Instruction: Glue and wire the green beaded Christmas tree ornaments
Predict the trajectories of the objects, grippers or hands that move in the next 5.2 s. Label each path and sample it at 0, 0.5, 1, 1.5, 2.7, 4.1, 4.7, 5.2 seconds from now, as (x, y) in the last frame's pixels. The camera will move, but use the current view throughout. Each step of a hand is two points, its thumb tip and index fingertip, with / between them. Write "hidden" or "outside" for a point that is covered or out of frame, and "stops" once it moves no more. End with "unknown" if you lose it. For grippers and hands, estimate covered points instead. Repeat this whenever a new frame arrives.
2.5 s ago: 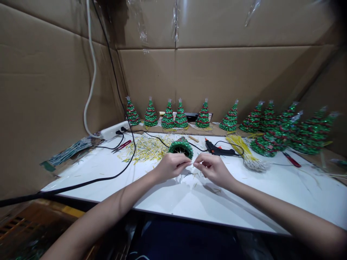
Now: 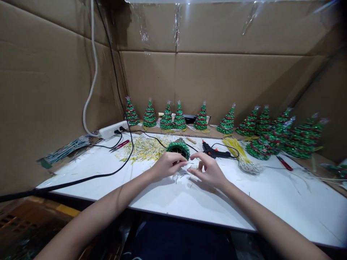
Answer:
right hand: (190, 168)/(190, 163) (194, 166)/(191, 167) (190, 166)/(192, 166) (191, 164)/(193, 168) (193, 163)/(193, 164) (193, 162)/(193, 166) stops

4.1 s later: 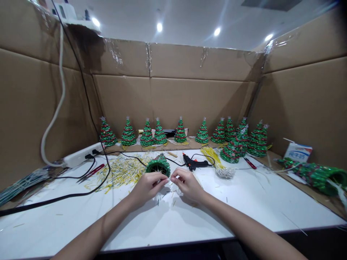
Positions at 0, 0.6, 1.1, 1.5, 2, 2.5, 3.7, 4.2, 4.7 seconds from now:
left hand: (167, 182)/(168, 184) (167, 183)/(169, 185) (167, 180)/(169, 183) (168, 181)/(169, 184) (167, 184)/(170, 186) (167, 186)/(167, 188) (130, 153)/(139, 156) (136, 156)/(143, 158) (137, 156)/(144, 157)

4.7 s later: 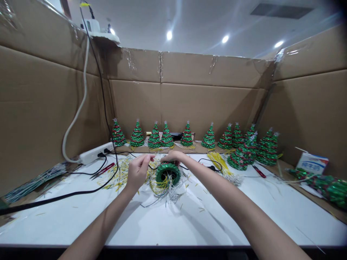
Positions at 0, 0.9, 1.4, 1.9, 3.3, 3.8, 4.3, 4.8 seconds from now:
green Christmas tree ornament with wires: (168, 171) (185, 139) (203, 139) stops
green Christmas tree ornament with wires: (326, 186) (326, 186) (326, 186) (326, 186) (326, 186) (344, 175) (338, 143) (334, 134)
crumpled white tissue: hidden hidden hidden hidden hidden hidden (315, 166) (296, 141)
left hand: (149, 157)/(155, 158) (148, 155)/(153, 155) (151, 157)/(156, 156) (153, 159)/(158, 157) (160, 161)/(162, 159) (162, 162)/(163, 160) unknown
right hand: (161, 164)/(165, 161) (188, 129)/(190, 133) (207, 130)/(210, 132) (201, 137)/(208, 134) (317, 147)/(324, 148) (311, 172)/(323, 169) (328, 150)/(319, 144) (312, 138)/(320, 136)

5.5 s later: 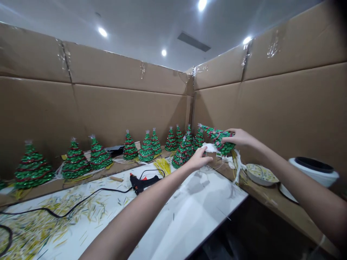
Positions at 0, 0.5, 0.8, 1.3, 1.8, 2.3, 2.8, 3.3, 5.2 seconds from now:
green Christmas tree ornament with wires: (221, 139) (227, 132) (205, 134) (86, 169) (59, 192) (85, 185) (80, 188) (81, 187) (79, 189)
crumpled white tissue: (210, 147) (205, 158) (202, 166) (196, 179) stops
left hand: (213, 159)/(209, 147) (225, 174)/(214, 157) (197, 179)/(196, 164) (99, 218)/(112, 204) (62, 251)/(78, 237) (77, 248)/(88, 242) outside/(82, 246) outside/(81, 249) outside/(80, 244)
right hand: (221, 140)/(222, 134) (233, 133)/(230, 133) (213, 139)/(208, 137) (109, 171)/(107, 165) (83, 191)/(82, 188) (101, 189)/(99, 180) (100, 190)/(97, 189) (104, 188)/(100, 188) (99, 192)/(96, 188)

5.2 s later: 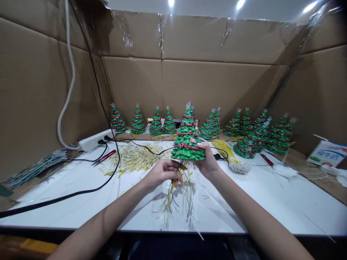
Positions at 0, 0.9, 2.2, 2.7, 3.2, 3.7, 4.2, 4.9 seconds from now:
left hand: (182, 176)/(186, 172) (181, 177)/(187, 172) (175, 173)/(183, 173) (179, 172)/(183, 175) (182, 174)/(182, 176) (185, 175)/(183, 176) (176, 173)/(186, 171) (182, 179)/(188, 169)

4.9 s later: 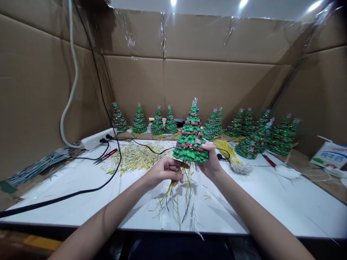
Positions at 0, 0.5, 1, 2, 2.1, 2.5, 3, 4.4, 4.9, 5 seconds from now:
left hand: (183, 178)/(190, 169) (186, 182)/(189, 171) (184, 183)/(191, 168) (183, 183)/(187, 169) (183, 184)/(187, 169) (184, 184)/(188, 168) (184, 185)/(187, 171) (186, 183)/(182, 168) (186, 182)/(184, 171) (184, 180)/(184, 172)
right hand: (201, 145)/(195, 143) (202, 144)/(193, 141) (203, 144)/(198, 145) (206, 144)/(199, 143) (206, 144)/(200, 143) (206, 144)/(201, 143) (203, 146)/(199, 143) (207, 142)/(198, 140) (205, 144)/(203, 145) (204, 145)/(202, 142)

